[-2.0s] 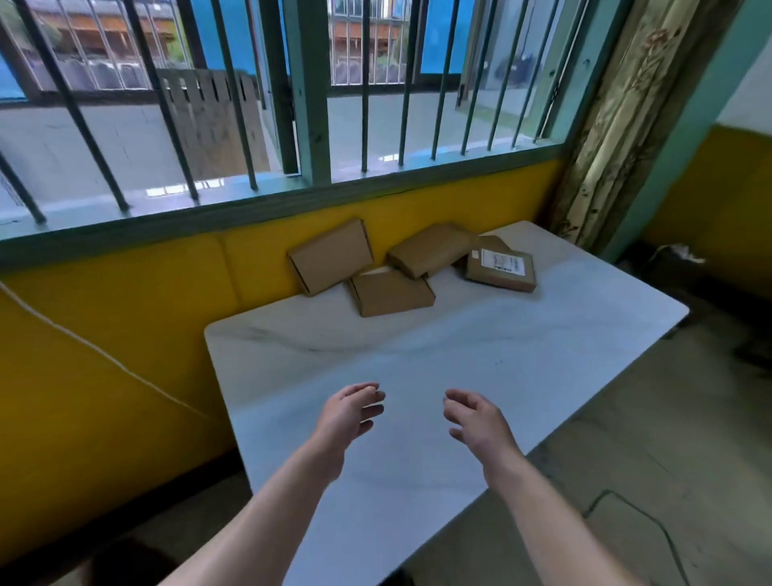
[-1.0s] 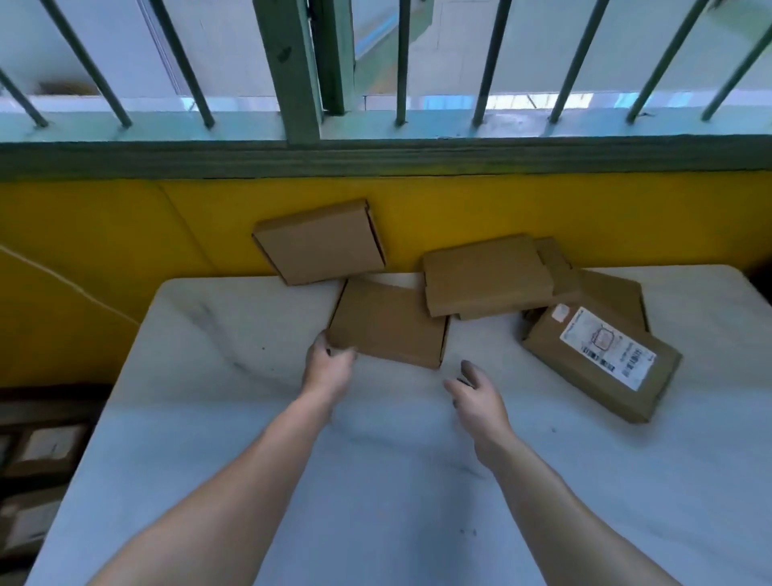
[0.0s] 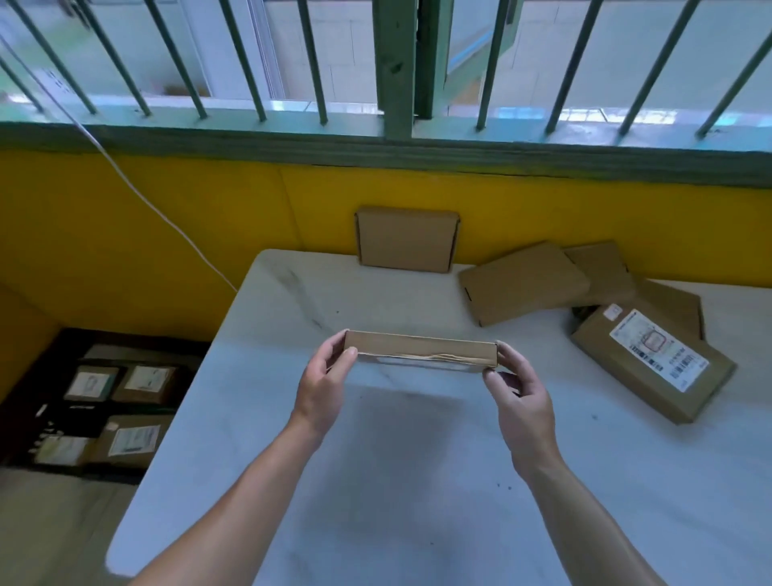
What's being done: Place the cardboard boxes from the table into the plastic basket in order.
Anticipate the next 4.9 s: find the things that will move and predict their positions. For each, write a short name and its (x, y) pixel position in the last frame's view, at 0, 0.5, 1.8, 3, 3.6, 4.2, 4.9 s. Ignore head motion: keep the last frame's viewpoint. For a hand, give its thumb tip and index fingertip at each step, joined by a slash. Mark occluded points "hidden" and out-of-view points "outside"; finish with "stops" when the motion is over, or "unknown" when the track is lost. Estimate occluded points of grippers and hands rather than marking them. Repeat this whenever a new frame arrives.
flat cardboard box with white label: (420, 350) (404, 377) (358, 351) outside outside (2, 422) (52, 437)
left hand: (351, 351)/(352, 332) (328, 355)/(335, 330) (241, 344)/(248, 344) outside outside outside (19, 437)/(34, 431)
right hand: (487, 372)/(494, 345) (471, 358)/(472, 341) (442, 286)/(435, 298) outside outside (20, 419)/(12, 416) (63, 439)/(68, 441)

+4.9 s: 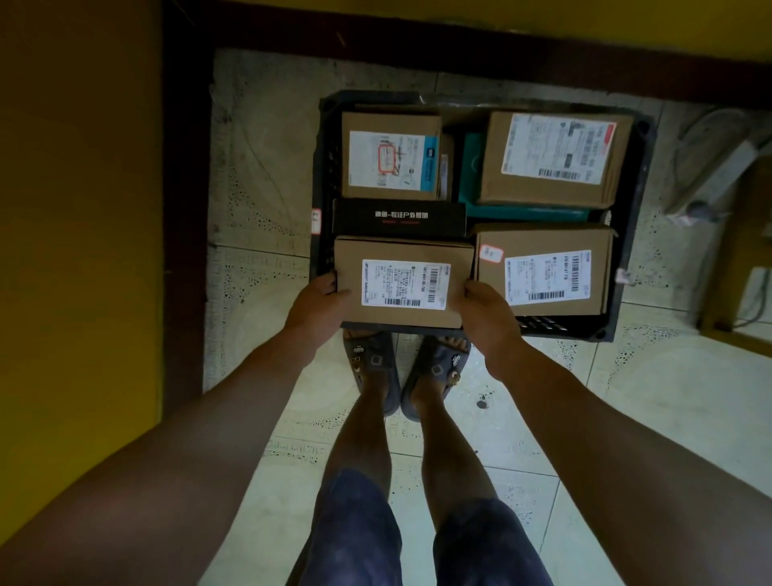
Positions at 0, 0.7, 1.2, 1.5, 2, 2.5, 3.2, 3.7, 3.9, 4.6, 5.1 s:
left hand: (352, 290)/(358, 272) (413, 223)/(424, 193) unknown
right hand: (452, 295)/(447, 292) (734, 334)/(711, 295) unknown

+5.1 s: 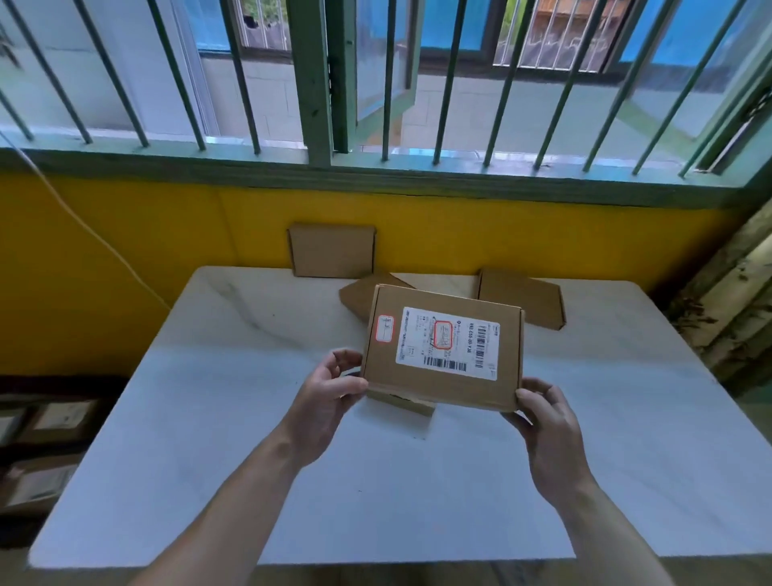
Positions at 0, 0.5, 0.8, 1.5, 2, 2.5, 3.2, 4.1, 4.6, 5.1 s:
cardboard box with red-edged stickers: (444, 348) (413, 306) (412, 290) (267, 371) outside outside outside (25, 472) stops
left hand: (366, 386)/(368, 359) (315, 361)/(327, 338) (321, 351)/(317, 319) (191, 460)/(186, 451) outside outside outside outside outside outside/(10, 385)
right hand: (518, 394)/(512, 385) (510, 340)/(504, 330) (519, 330)/(516, 315) (353, 358)/(351, 351) outside outside (3, 451)/(1, 445) (39, 479)/(38, 479) (8, 427)/(23, 422) (26, 437)/(32, 428)

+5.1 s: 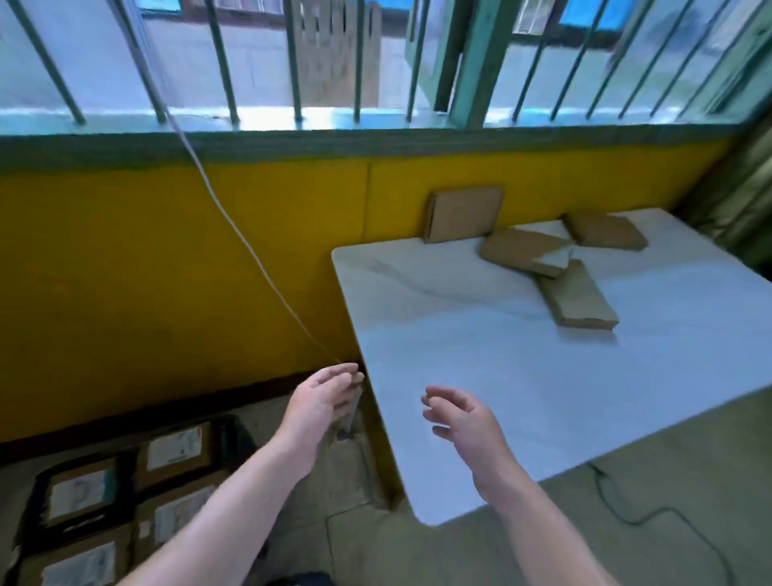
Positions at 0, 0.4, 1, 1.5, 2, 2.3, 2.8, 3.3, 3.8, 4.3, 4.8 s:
flat cardboard box with white label: (577, 297) (577, 297) (577, 297) (571, 294) (581, 280) (578, 260) (593, 259) (642, 229) (648, 230) (588, 313) (468, 470)
left hand: (347, 377)/(360, 370) (525, 372)/(535, 367) (580, 314)/(571, 310) (587, 303)/(593, 300) (611, 302)/(592, 276) (604, 274)/(602, 264) (620, 264)/(607, 271) (705, 237)/(663, 231) (696, 239)/(655, 234) (629, 351)/(596, 347) (503, 585)/(475, 566)
right hand: (431, 405)/(424, 397) (596, 419)/(589, 410) (665, 337)/(655, 332) (632, 300)/(619, 296) (652, 271)/(645, 263) (652, 259)/(643, 250) (661, 251)/(648, 254) (727, 219)/(693, 213) (729, 219)/(696, 214) (631, 296)/(617, 299) (512, 421)/(506, 433)

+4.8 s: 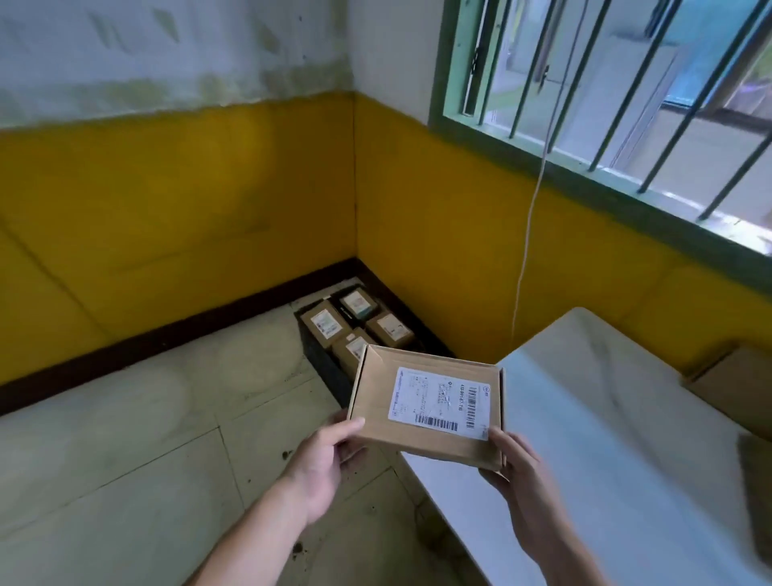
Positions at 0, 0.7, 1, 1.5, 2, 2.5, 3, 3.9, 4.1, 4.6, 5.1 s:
flat cardboard box with white label: (428, 405) (356, 267) (351, 249) (333, 253) (348, 284) (375, 308) stops
left hand: (365, 424)/(370, 412) (317, 297)/(311, 295) (317, 274)/(314, 272) (314, 259)/(314, 260) (328, 292)/(330, 290) (330, 290)/(334, 287) (342, 252)/(348, 255) (376, 322)/(383, 329) (394, 390)/(400, 402) (605, 524)/(616, 537) (758, 511)/(759, 514)
right hand: (485, 435)/(473, 436) (390, 303)/(388, 303) (376, 286)/(379, 290) (346, 278)/(349, 279) (354, 303)/(357, 307) (354, 312)/(351, 314) (353, 275)/(360, 277) (353, 361)/(358, 357) (365, 469)/(374, 463) outside outside

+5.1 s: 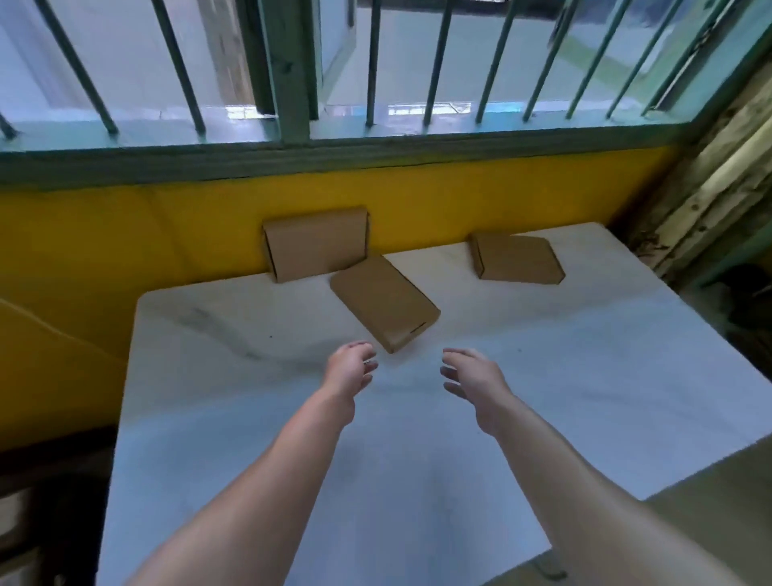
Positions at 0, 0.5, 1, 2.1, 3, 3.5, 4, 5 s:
flat cardboard box with white label: (385, 301) (383, 300) (369, 322) (400, 306) (338, 367) outside outside outside
left hand: (369, 348)/(372, 346) (391, 340)/(398, 339) (370, 352)/(355, 345) (381, 350)/(363, 324) (308, 443)/(300, 418) outside outside outside
right hand: (445, 355)/(441, 352) (429, 307)/(424, 299) (440, 322)/(431, 324) (484, 293)/(452, 287) (433, 342)/(393, 342) outside outside outside

